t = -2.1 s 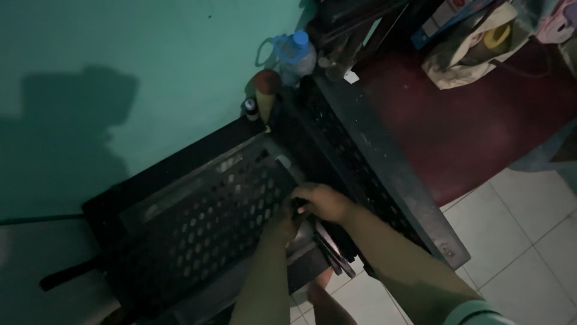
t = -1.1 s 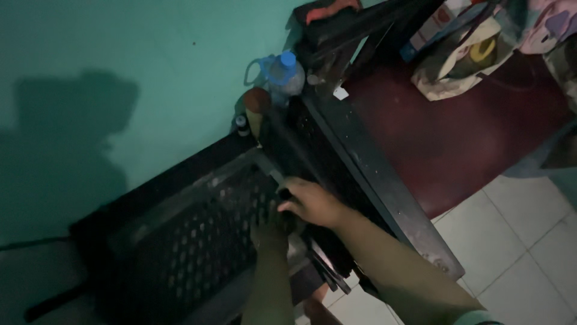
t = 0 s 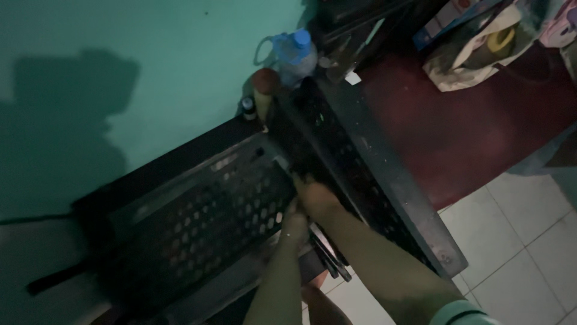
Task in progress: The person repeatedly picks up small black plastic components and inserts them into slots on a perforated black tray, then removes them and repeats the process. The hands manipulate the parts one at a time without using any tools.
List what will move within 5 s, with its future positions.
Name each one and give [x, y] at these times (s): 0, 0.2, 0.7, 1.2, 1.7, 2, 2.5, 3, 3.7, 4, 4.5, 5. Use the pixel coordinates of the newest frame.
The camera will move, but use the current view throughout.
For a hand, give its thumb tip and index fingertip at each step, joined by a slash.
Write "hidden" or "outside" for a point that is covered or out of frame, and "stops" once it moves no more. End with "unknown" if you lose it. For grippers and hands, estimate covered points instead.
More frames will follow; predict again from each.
black perforated tray: [203, 237] [201, 237] [172, 267] [146, 284] [143, 285] [161, 266] [162, 255] [176, 255] [201, 252] stops
black plastic post: [59, 277] [59, 277] [59, 277] [59, 277] [46, 299] [81, 281] [85, 271] [26, 272] [182, 216] [253, 226] [273, 247] [272, 277]
left hand: [304, 201]/[304, 192] [294, 210]/[289, 200] [180, 258]/[169, 249] [112, 301]/[91, 298] [87, 295]/[71, 294] [111, 284]/[95, 276] [121, 277]/[102, 268] [90, 271]/[90, 258] [186, 228]/[189, 219] [252, 235]/[251, 227] [271, 251]/[270, 246] [278, 277]/[285, 275]
right hand: [305, 198]/[295, 175] [299, 201]/[289, 184] [261, 238]/[254, 221] [232, 232]/[233, 225] [74, 300]/[39, 273] [89, 288]/[78, 271] [91, 278]/[85, 264] [40, 278]/[37, 252] [187, 233]/[190, 216] [255, 239]/[260, 221] [275, 253]/[273, 236] [281, 280]/[272, 272]

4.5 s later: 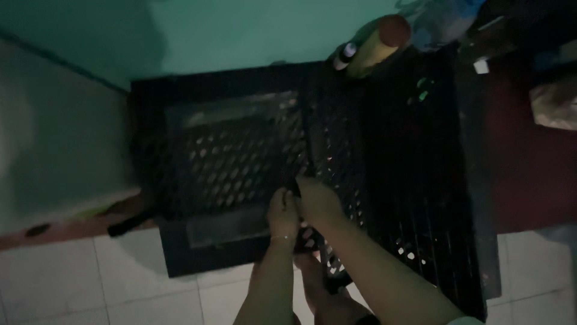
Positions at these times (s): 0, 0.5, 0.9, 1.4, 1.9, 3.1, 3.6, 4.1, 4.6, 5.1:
black perforated tray: [225, 167] [225, 167] [225, 167] [225, 167] [225, 167] [201, 149] [206, 157] [221, 168] stops
black plastic post: [294, 190] [275, 216] [282, 213] [273, 209] hidden hidden hidden hidden [217, 255] [217, 255]
black plastic post: [131, 223] [131, 223] [131, 223] [131, 223] [131, 223] [121, 185] [85, 180] [204, 191] [287, 230] [288, 239]
left hand: [288, 193]/[286, 188] [278, 220]/[283, 221] [279, 209]/[286, 217] [276, 214]/[271, 213] [229, 224]/[232, 221] [135, 213]/[123, 195] [127, 213]/[117, 201] [182, 220]/[186, 207] [274, 253]/[272, 249] [286, 248]/[283, 238]
right hand: [297, 196]/[300, 179] [286, 224]/[279, 213] [287, 215]/[283, 205] [292, 211]/[291, 207] [203, 212]/[212, 202] [101, 199]/[107, 188] [67, 204]/[80, 177] [197, 214]/[205, 199] [278, 253]/[277, 245] [290, 236]/[286, 238]

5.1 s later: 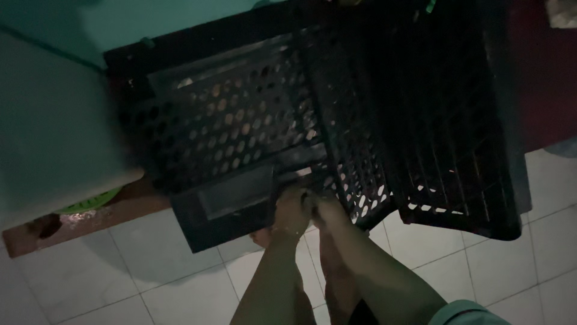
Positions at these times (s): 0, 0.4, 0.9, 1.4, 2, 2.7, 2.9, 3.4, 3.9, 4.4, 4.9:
black perforated tray: [225, 126] [225, 126] [225, 126] [225, 126] [232, 114] [234, 107] [236, 107] [229, 102] [230, 103] [229, 110] [229, 110]
black plastic post: [308, 194] [322, 184] hidden hidden hidden hidden hidden hidden hidden hidden hidden
black perforated rack shelf: [352, 131] [352, 131] [403, 118] [393, 109] [403, 97] stops
left hand: [307, 198]/[303, 190] [323, 193]/[315, 175] [452, 185]/[446, 150] [401, 154]/[392, 132] [260, 103]/[241, 80] [244, 90]/[213, 61] [244, 106]/[213, 75] [246, 148]/[228, 113] [252, 149]/[230, 113] [258, 182]/[245, 171] [253, 192]/[243, 181]
right hand: [310, 190]/[307, 194] [336, 196]/[338, 189] [415, 192]/[411, 176] [388, 154]/[388, 139] [291, 92]/[288, 60] [253, 87]/[240, 51] [256, 106]/[243, 65] [272, 134]/[260, 97] [283, 139]/[267, 103] [277, 151]/[270, 129] [269, 159]/[265, 135]

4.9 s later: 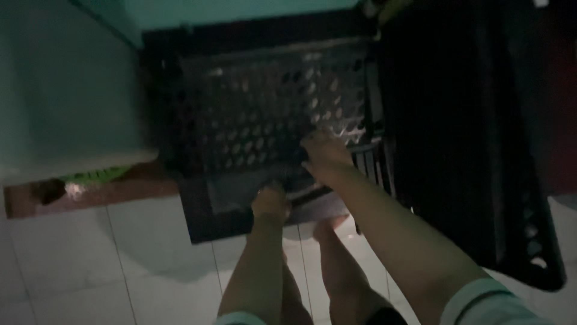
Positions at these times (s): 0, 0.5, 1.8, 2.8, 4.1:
black plastic post: [278, 185] [313, 107] [426, 44] [462, 5] [449, 10]
left hand: [285, 195]/[274, 184] [304, 128]/[294, 118] [372, 77]/[376, 49] [431, 28]/[411, 24] [423, 34]/[407, 34]
right hand: [305, 165]/[303, 141] [313, 104]/[319, 86] [390, 67]/[406, 46] [416, 36]/[426, 16] [411, 43]/[420, 29]

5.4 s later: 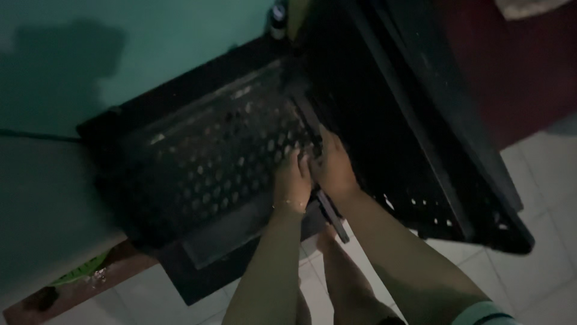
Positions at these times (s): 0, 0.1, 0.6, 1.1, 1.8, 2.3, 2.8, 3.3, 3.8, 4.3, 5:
black plastic post: hidden hidden [331, 179] [327, 174] [303, 134] [287, 145] [211, 163] [136, 168] [98, 174] [91, 168] [85, 161]
left hand: [305, 157]/[298, 148] [309, 164]/[303, 157] [311, 203]/[308, 186] [303, 192]/[301, 187] [307, 140]/[293, 120] [276, 144]/[259, 125] [175, 170]/[167, 162] [105, 199]/[106, 187] [75, 202]/[46, 189] [60, 202]/[37, 190] [61, 199]/[32, 185]
right hand: [313, 157]/[322, 125] [317, 166]/[325, 136] [344, 184]/[349, 163] [336, 185]/[339, 162] [309, 162]/[315, 135] [291, 165]/[294, 141] [199, 186]/[197, 167] [104, 203]/[94, 184] [61, 205]/[33, 192] [71, 192]/[45, 178] [55, 189]/[33, 172]

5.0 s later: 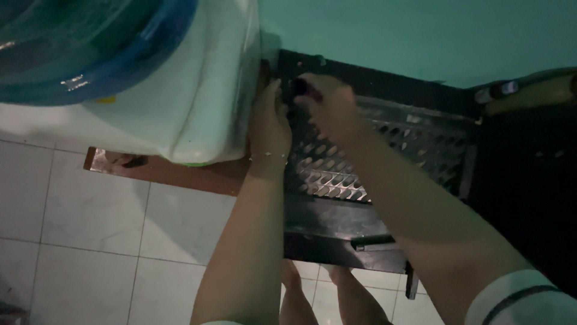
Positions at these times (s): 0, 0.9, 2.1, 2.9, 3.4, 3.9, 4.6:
black plastic post: [299, 88] [293, 91] [295, 89] [298, 100] [263, 99] stops
left hand: [280, 107]/[277, 82] [282, 97]/[284, 72] [285, 102]/[283, 79] [301, 110]/[291, 72] [348, 143]/[348, 110] [415, 206]/[433, 175] [420, 265]/[426, 253]
right hand: [298, 99]/[301, 75] [293, 96]/[290, 79] [289, 90]/[286, 76] [302, 103]/[302, 72] [353, 139]/[357, 111] [424, 197]/[449, 177] [464, 269]/[477, 254]

